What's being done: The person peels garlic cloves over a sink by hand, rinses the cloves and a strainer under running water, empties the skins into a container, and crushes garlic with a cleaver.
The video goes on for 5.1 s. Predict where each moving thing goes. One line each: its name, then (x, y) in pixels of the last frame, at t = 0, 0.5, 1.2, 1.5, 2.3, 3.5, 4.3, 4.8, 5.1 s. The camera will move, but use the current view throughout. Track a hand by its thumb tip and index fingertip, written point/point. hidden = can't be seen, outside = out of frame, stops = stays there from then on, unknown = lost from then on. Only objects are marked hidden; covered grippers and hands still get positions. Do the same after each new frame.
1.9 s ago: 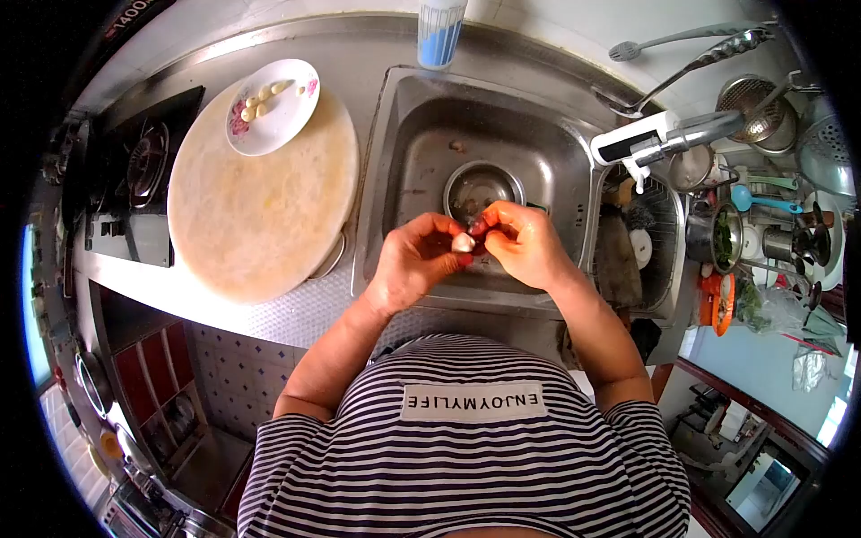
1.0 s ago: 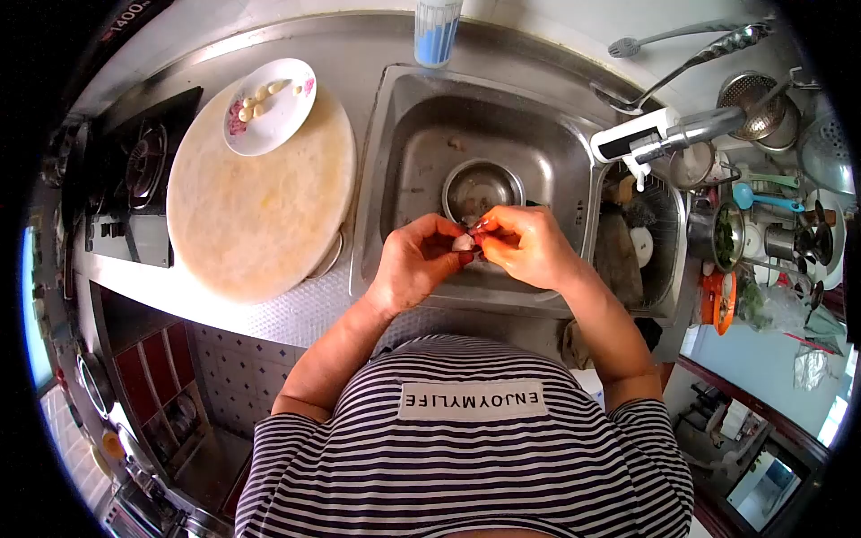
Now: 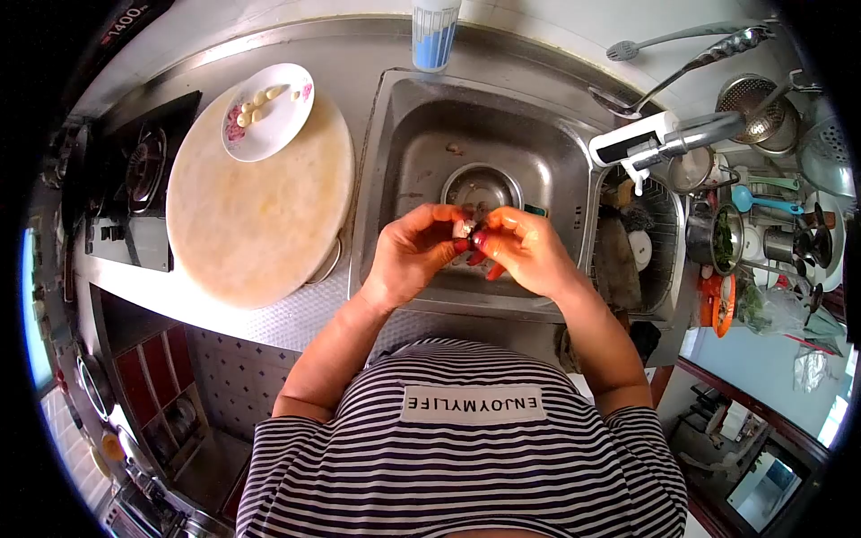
garlic clove: (463, 229) (461, 251) (463, 230) (453, 232) (467, 237) (452, 225) (463, 244) (453, 232) (458, 243)
left hand: (462, 249)/(466, 217) (450, 261)/(461, 241) (460, 246)/(467, 224) (454, 242)/(458, 224) (466, 233)/(469, 218) (448, 234)/(450, 215) (449, 253)/(458, 236) (458, 240)/(454, 228) (457, 250)/(459, 238)
right hand: (483, 235)/(476, 239) (478, 252)/(467, 256) (485, 234)/(473, 238) (479, 232)/(478, 224) (480, 236)/(482, 238) (476, 233)/(482, 220) (477, 244)/(484, 236) (474, 246)/(484, 239) (486, 233)/(496, 224)

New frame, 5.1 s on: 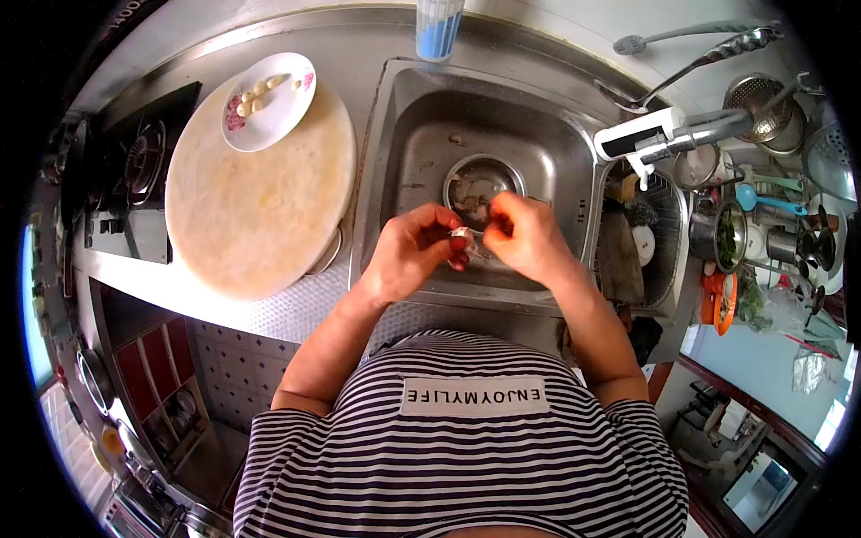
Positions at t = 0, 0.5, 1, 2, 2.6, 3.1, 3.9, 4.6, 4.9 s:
garlic clove: (461, 234) (456, 226) (456, 234) (437, 209) (451, 224) (455, 224) (451, 218) (458, 221) (463, 229)
left hand: (460, 242)/(462, 230) (450, 239)/(455, 219) (446, 247)/(454, 227) (441, 218)/(437, 203) (447, 237)/(446, 218) (450, 237)/(451, 219) (451, 229)/(450, 210) (461, 230)/(462, 216) (465, 234)/(467, 223)
right hand: (490, 224)/(500, 215) (472, 230)/(480, 221) (478, 235)/(479, 227) (507, 210)/(502, 214) (466, 227)/(475, 219) (473, 223)/(487, 214) (469, 229)/(471, 234) (473, 231)/(489, 224) (479, 237)/(493, 233)

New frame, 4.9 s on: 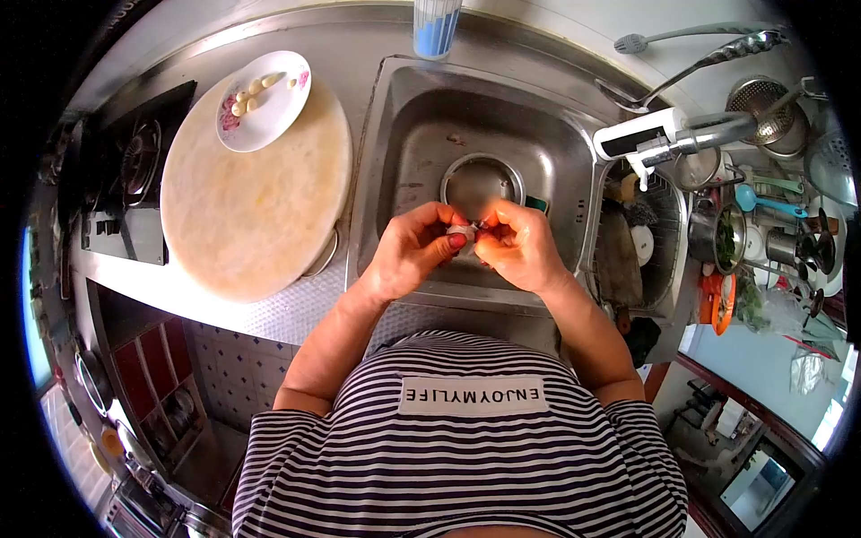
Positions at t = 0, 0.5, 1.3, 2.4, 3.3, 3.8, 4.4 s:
garlic clove: (461, 231) (460, 228) (469, 238) (485, 228) (456, 225) stops
left hand: (463, 237)/(465, 225) (465, 228)/(469, 223) (464, 247)/(472, 232) (470, 229)/(482, 224) (451, 214)/(453, 220) (455, 222)/(466, 205) (455, 229)/(453, 216)
right hand: (478, 239)/(491, 235) (481, 238)/(495, 233) (491, 236)/(505, 228) (517, 227)/(506, 225) (475, 234)/(478, 223) (480, 219)/(486, 207) (461, 228)/(468, 215)

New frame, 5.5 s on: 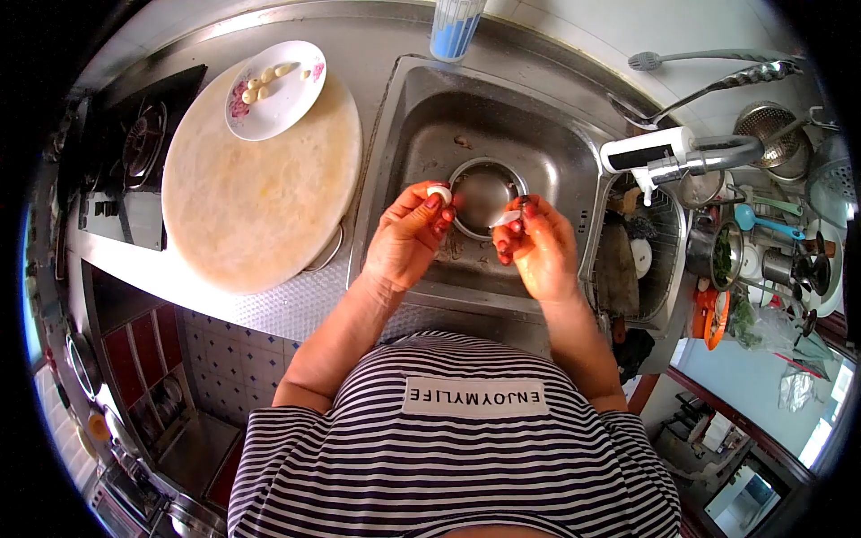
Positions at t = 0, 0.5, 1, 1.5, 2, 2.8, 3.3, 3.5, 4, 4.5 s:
garlic clove: (439, 194) (461, 213) (456, 209) (460, 220) (465, 222) (443, 199) (456, 214) stops
left hand: (431, 198)/(441, 183) (458, 228)/(462, 203) (457, 221)/(460, 203) (456, 232)/(459, 210) (461, 236)/(464, 215) (434, 206)/(441, 192) (463, 226)/(457, 202) (462, 227)/(455, 205) (451, 225)/(453, 199) (456, 228)/(455, 207)
right hand: (533, 205)/(515, 213) (479, 218)/(484, 206) (492, 214)/(502, 206) (473, 227)/(485, 219) (478, 223)/(486, 216) (489, 210)/(496, 216) (481, 217)/(484, 208) (476, 219)/(480, 209) (468, 225)/(476, 212) (468, 223)/(478, 212)

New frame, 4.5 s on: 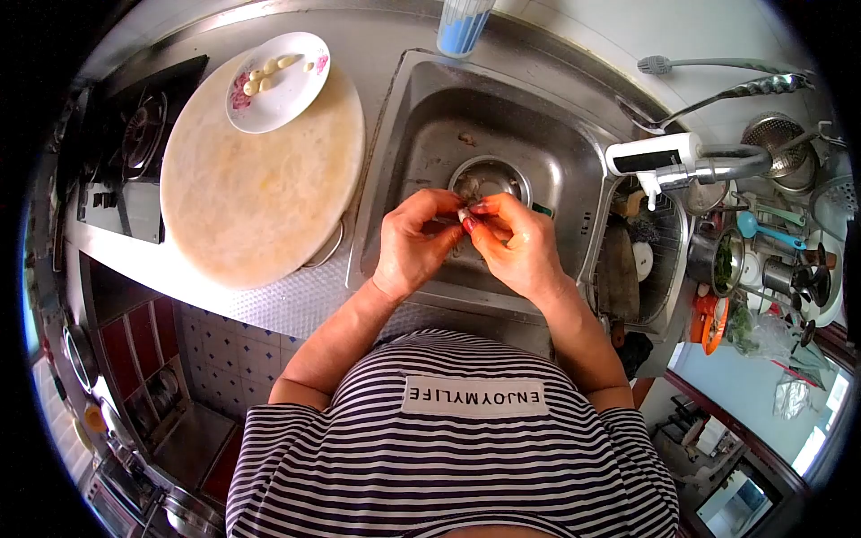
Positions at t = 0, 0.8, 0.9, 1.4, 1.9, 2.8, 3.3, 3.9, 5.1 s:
garlic clove: (463, 214) (468, 221) (467, 221) (463, 216) (465, 230) (454, 205) (456, 223) (459, 222) (501, 230)
left hand: (460, 228)/(459, 207) (461, 233)/(466, 215) (459, 234)/(466, 214) (463, 231)/(464, 207) (458, 240)/(466, 221) (442, 206)/(454, 192) (455, 227)/(459, 217) (451, 222)/(459, 214) (498, 224)/(500, 221)
right hand: (472, 224)/(482, 212) (480, 228)/(489, 220) (481, 225)/(490, 219) (482, 222)/(490, 214) (481, 228)/(490, 223) (495, 210)/(495, 198) (473, 230)/(474, 231) (470, 224)/(468, 227) (509, 226)/(505, 234)

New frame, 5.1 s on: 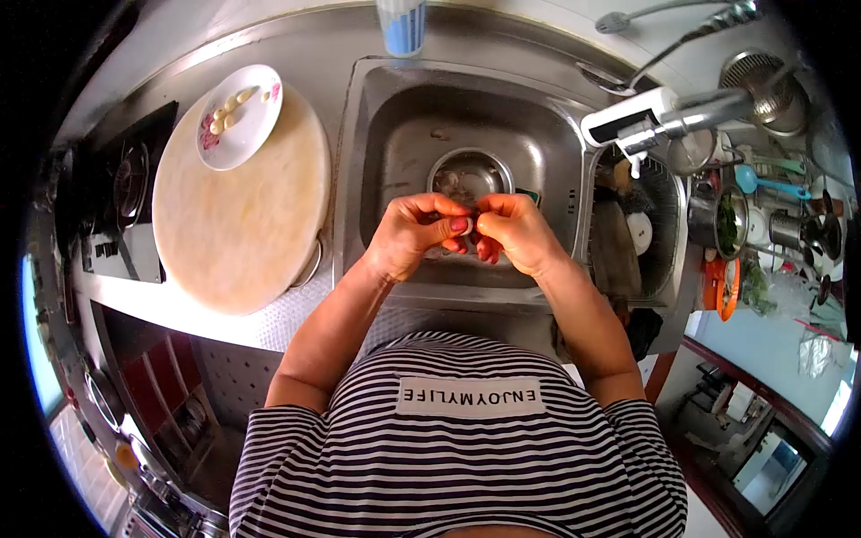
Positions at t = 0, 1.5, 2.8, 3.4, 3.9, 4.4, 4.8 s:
garlic clove: (467, 225) (552, 162) (530, 184) (528, 179) (526, 183) (525, 180) (525, 174)
left hand: (461, 220)/(464, 215) (533, 147)/(546, 146) (526, 168)/(531, 174) (521, 165)/(529, 169) (524, 172)/(526, 177) (516, 162)/(525, 169) (519, 161)/(524, 164)
right hand: (475, 220)/(472, 228) (556, 157)/(563, 155) (538, 186)/(537, 172) (545, 172)/(542, 165) (532, 187)/(535, 177) (535, 183)/(536, 176) (531, 179)/(532, 170)

